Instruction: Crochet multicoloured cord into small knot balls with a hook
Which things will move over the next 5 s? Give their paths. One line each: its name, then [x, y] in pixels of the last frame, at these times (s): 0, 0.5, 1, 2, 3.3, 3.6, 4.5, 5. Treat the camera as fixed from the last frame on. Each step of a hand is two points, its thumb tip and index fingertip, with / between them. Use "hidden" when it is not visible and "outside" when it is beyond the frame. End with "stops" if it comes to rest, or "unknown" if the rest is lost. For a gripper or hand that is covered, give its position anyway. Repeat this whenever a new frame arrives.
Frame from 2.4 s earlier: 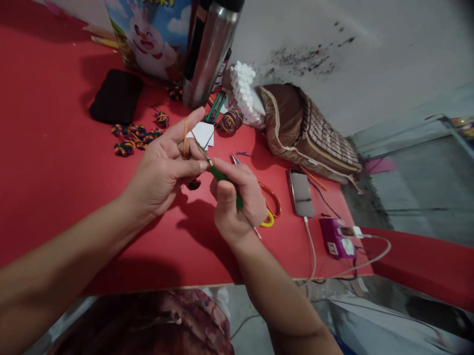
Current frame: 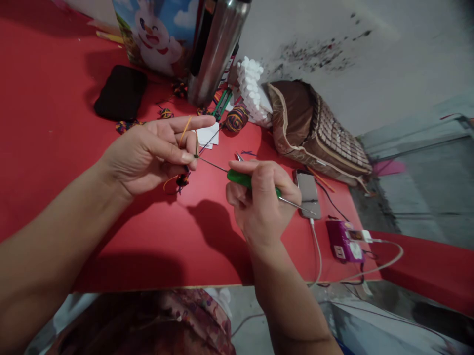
green-handled crochet hook: [250, 182] [248, 178] [250, 179] [256, 168] [244, 174] [252, 169] [271, 180] [266, 180]
multicoloured cord with crocheted knot piece: [182, 177] [187, 178] [183, 180] [195, 178] [208, 194] [206, 193] [200, 169] [201, 169]
left hand: [196, 159]/[215, 125] [202, 161]/[213, 127] [198, 167]/[215, 128] [214, 162]/[201, 106] [232, 191]/[222, 133] [230, 188]/[216, 136] [220, 154]/[195, 81] [222, 159]/[199, 79]
right hand: [261, 160]/[228, 169] [254, 156]/[227, 162] [252, 153]/[225, 168] [268, 142]/[240, 149] [211, 165]/[216, 166] [223, 154]/[225, 160] [260, 164]/[252, 166] [253, 163]/[245, 166]

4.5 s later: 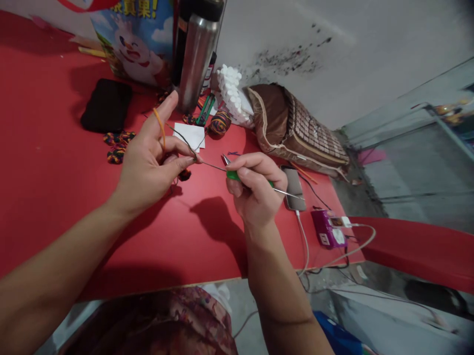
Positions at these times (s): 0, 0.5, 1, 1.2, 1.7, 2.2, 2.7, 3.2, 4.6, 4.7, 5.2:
green-handled crochet hook: [247, 179] [243, 179] [243, 179] [243, 179] [244, 180] [236, 183] stops
left hand: [201, 159]/[174, 94] [203, 163]/[177, 93] [196, 165]/[180, 96] [196, 163]/[179, 96] [198, 158]/[175, 106] unknown
right hand: [236, 166]/[230, 168] [230, 165]/[224, 169] [232, 167]/[226, 168] [232, 167]/[225, 170] [234, 165]/[226, 167] [227, 167]/[217, 169] [230, 164]/[220, 167] stops

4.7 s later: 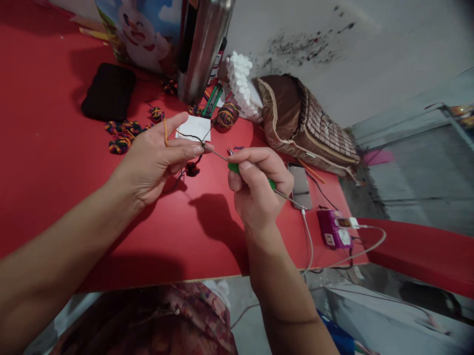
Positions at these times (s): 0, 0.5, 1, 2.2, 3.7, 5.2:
multicoloured cord with crocheted knot piece: [193, 168] [194, 167] [191, 168] [195, 170] [195, 165] [206, 163]
left hand: [205, 149]/[186, 114] [210, 147]/[204, 127] [205, 147]/[204, 137] [212, 150]/[210, 139] [208, 138]/[195, 141] [225, 150]/[205, 148]
right hand: [241, 157]/[231, 160] [242, 156]/[231, 160] [240, 158]/[229, 159] [235, 156]/[227, 158] [234, 156]/[225, 157] [239, 156]/[226, 149]

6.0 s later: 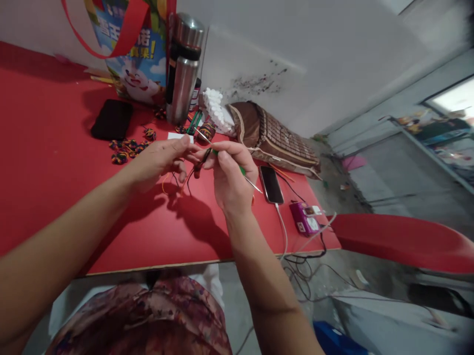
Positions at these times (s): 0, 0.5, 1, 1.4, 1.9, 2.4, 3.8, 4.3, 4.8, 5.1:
green-handled crochet hook: [231, 161] [221, 185] [204, 188] [205, 183] [199, 195] [197, 181] [188, 186] [192, 182] [199, 183] [202, 182]
multicoloured cord with crocheted knot piece: [200, 166] [194, 192] [182, 189] [181, 190] [177, 198] [179, 189] [174, 190] [170, 189] stops
left hand: [201, 138]/[203, 161] [196, 188]/[189, 197] [190, 188]/[179, 182] [172, 179]/[168, 187] [171, 166]/[169, 167] [180, 170]/[180, 159] [181, 174]/[174, 155] [176, 172]/[171, 154] [169, 172]/[170, 150] [165, 173]/[169, 154]
right hand: [221, 153]/[213, 149] [208, 174]/[203, 171] [186, 177]/[181, 175] [189, 174]/[185, 172] [183, 185]/[178, 183] [178, 173]/[173, 171] [177, 175]/[171, 173] [181, 175]/[179, 168] [187, 173]/[185, 174] [191, 173]/[189, 176]

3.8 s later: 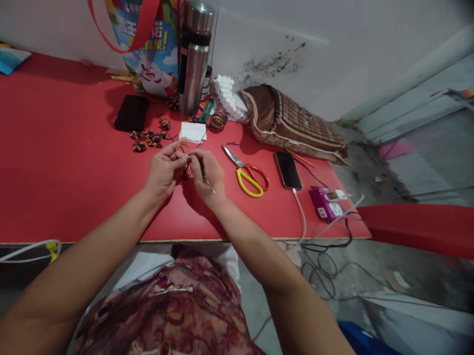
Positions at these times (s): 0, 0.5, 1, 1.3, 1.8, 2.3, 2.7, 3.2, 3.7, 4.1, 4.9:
green-handled crochet hook: [201, 168] [205, 163] [212, 162] [215, 161] [219, 158] [217, 158] [216, 159] [207, 163] [207, 166] [205, 166] [215, 165]
left hand: [194, 157]/[188, 140] [190, 155]/[185, 138] [183, 155]/[184, 135] [180, 157]/[183, 139] [185, 161]/[188, 142] [191, 153]/[188, 138] [190, 153]/[188, 138] [193, 157]/[192, 138] [194, 159]/[192, 139] [188, 157]/[189, 140] [178, 158]/[187, 141]
right hand: [191, 156]/[185, 156] [195, 154]/[193, 151] [201, 151]/[199, 156] [204, 151]/[203, 157] [211, 147]/[207, 154] [210, 144]/[206, 153] [209, 145]/[205, 152] [202, 150]/[196, 153] [199, 155]/[192, 156] [197, 158]/[190, 154] [208, 150]/[201, 157]

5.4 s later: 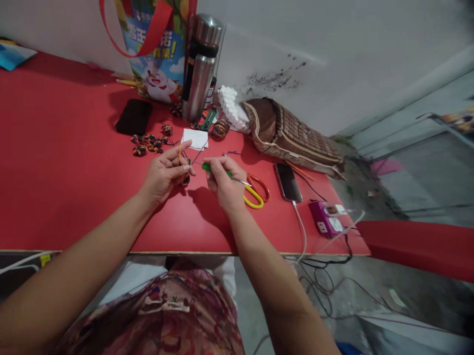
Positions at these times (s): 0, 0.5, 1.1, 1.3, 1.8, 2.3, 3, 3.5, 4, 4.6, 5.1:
green-handled crochet hook: [218, 173] [217, 171] [204, 179] [209, 177] [213, 177] [217, 172] [204, 178] [204, 180] [212, 179] [214, 178] [210, 177]
left hand: [195, 168]/[195, 145] [194, 162]/[194, 144] [193, 165]/[191, 139] [188, 165]/[189, 140] [177, 166]/[191, 147] [186, 166]/[193, 142] [186, 168]/[192, 141] [186, 168]/[193, 144] [176, 163]/[191, 147] [174, 164]/[192, 149] [193, 169]/[195, 137]
right hand: [211, 157]/[204, 163] [209, 156]/[203, 163] [196, 170]/[189, 166] [201, 166]/[193, 165] [205, 165]/[197, 168] [212, 157]/[202, 164] [196, 170]/[188, 165] [195, 172]/[187, 166] [205, 166]/[195, 167] [209, 165]/[199, 170] [206, 163]/[197, 166]

